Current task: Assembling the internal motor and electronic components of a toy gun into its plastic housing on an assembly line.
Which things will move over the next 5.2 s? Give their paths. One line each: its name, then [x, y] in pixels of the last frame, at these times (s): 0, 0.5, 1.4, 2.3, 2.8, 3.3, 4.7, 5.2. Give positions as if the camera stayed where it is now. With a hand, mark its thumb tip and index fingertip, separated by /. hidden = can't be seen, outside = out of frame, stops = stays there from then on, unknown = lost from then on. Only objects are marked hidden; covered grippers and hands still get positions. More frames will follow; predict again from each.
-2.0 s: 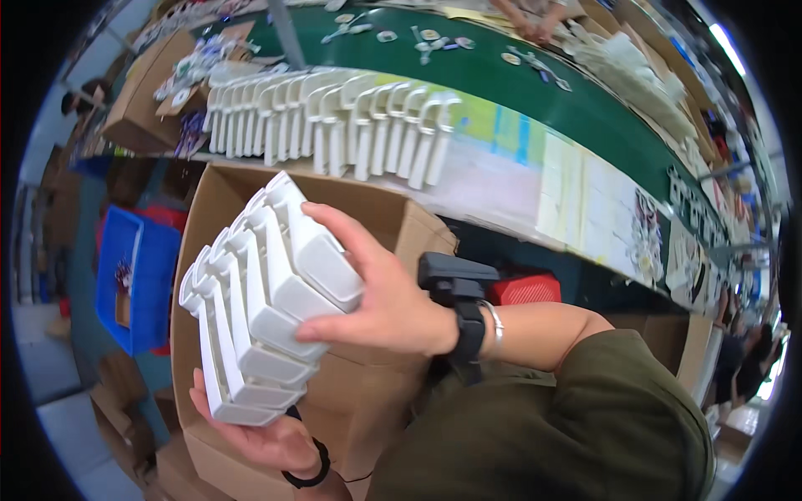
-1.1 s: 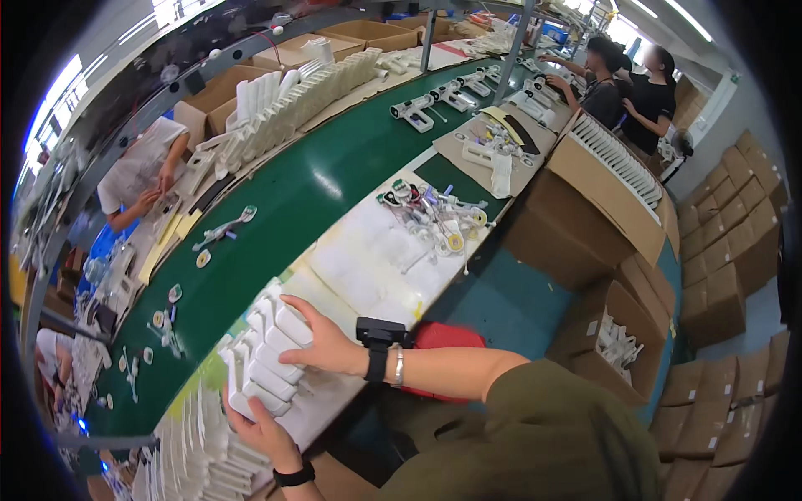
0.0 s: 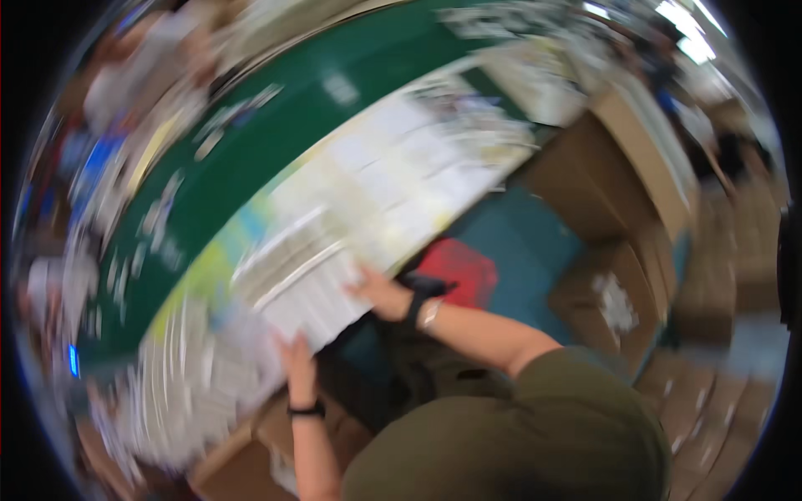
stack of white toy gun housing halves: [298, 282] [272, 282] [237, 321] stops
single white toy gun housing half: [303, 219] [313, 239] [330, 217] [318, 207] stops
red plastic stool: [456, 272] [456, 272] [456, 272] [426, 282] [445, 277] hidden hidden hidden
left hand: [299, 332]/[276, 323] [295, 326]/[276, 328] [336, 372]/[311, 362] [371, 476]/[352, 482] [360, 464]/[336, 466] [360, 336]/[339, 324] [354, 282]/[339, 266] [375, 328]/[364, 318]
right hand: [341, 286]/[342, 264] [326, 303]/[323, 271] [338, 263]/[351, 237] [434, 327]/[426, 321] [465, 338]/[456, 331] [454, 276]/[444, 271] [572, 242]/[576, 236] [695, 117]/[692, 122]

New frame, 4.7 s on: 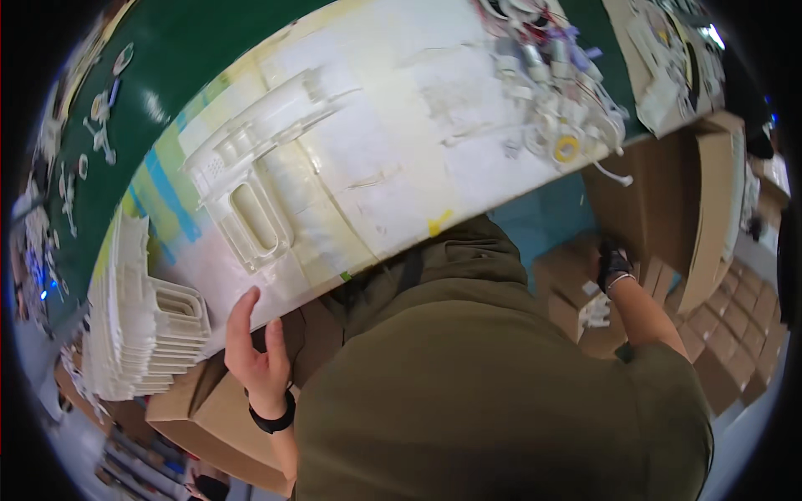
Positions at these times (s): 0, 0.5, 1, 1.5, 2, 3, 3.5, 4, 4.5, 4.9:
single white toy gun housing half: [248, 163] [248, 163] [248, 163] [248, 163] [248, 163] [248, 163] [248, 163] [248, 163] [268, 175] [286, 182]
wired motor, circuit board and battery assembly: [103, 110] [103, 110] [103, 110] [103, 110] [103, 110] [103, 110] [103, 110] [103, 110] [103, 110] [166, 28]
left hand: [271, 319]/[250, 293] [301, 351]/[290, 334] [399, 299]/[393, 288] [386, 310]/[378, 305] [370, 306]/[365, 297] [532, 215]/[519, 233] [429, 239]/[456, 254] [488, 268]/[482, 247] [334, 230]/[300, 223] [341, 247]/[314, 243]
right hand: [586, 269]/[594, 263] [769, 239]/[763, 240] [756, 179]/[733, 166] [553, 231]/[549, 234] [566, 235]/[570, 227] [468, 423]/[465, 406] [478, 366]/[460, 351] [624, 298]/[629, 256] [203, 17]/[195, 5] outside

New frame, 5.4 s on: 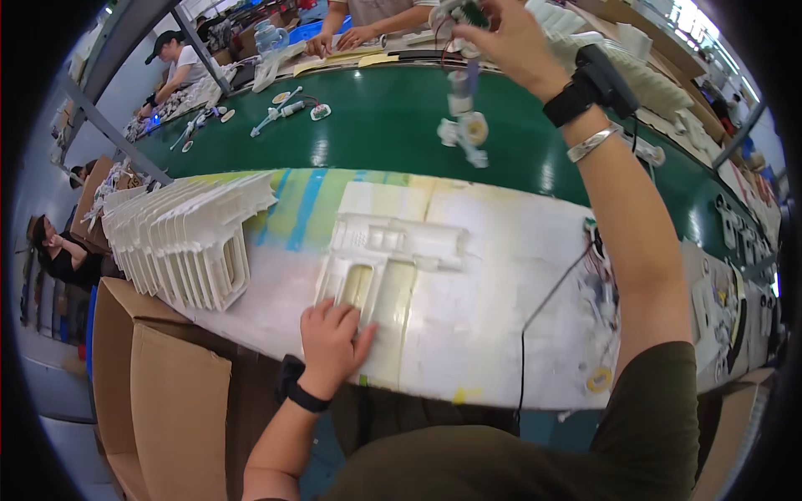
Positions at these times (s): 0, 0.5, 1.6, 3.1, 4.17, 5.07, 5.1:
wired motor, circuit board and battery assembly: [460, 88] outside [429, 316] [389, 233] stops
left hand: [372, 328]/[359, 313] [408, 330]/[326, 150] [298, 203]/[315, 202] [327, 233]/[315, 209] [316, 229]/[313, 206] [323, 240]/[319, 214] [323, 242]/[320, 215]
right hand: [461, 27]/outside [651, 176]/[667, 3] [431, 342]/[411, 307] [394, 249]/[397, 228] stops

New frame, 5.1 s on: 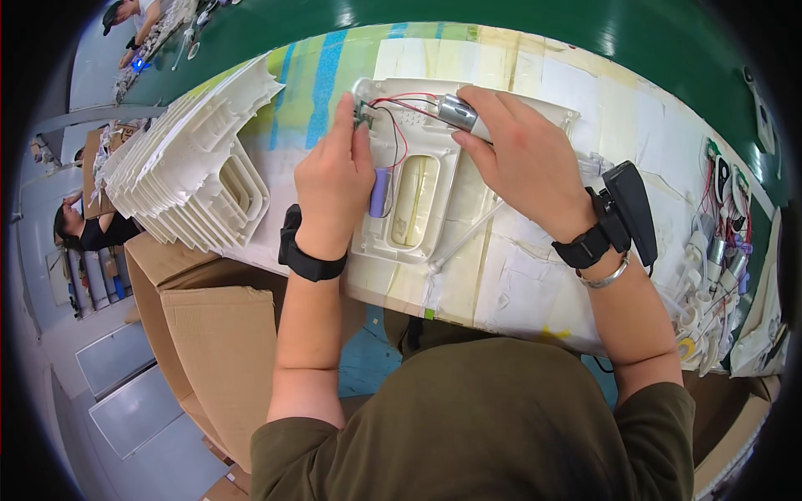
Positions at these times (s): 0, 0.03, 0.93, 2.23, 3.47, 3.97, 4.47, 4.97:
single white toy gun housing half: [424, 150] [424, 150] [422, 159] [424, 178] [429, 193] [425, 188] [433, 174] [441, 179]
wired motor, circuit board and battery assembly: [457, 113] [456, 113] [447, 127] [453, 143] [451, 152] [425, 155] [445, 134] [443, 141]
left hand: [359, 130]/[347, 95] [359, 132]/[348, 96] [392, 186]/[383, 160] [376, 235]/[375, 200] [512, 180]/[504, 166] [517, 191]/[503, 190] [430, 192]/[411, 118] [431, 192]/[416, 120]
right hand: [464, 138]/[473, 109] [464, 139]/[472, 109] [442, 149]/[424, 115] [500, 135]/[492, 111] [537, 234]/[530, 197] [530, 184]/[552, 154] [547, 108]/[572, 125] [552, 120]/[579, 126]

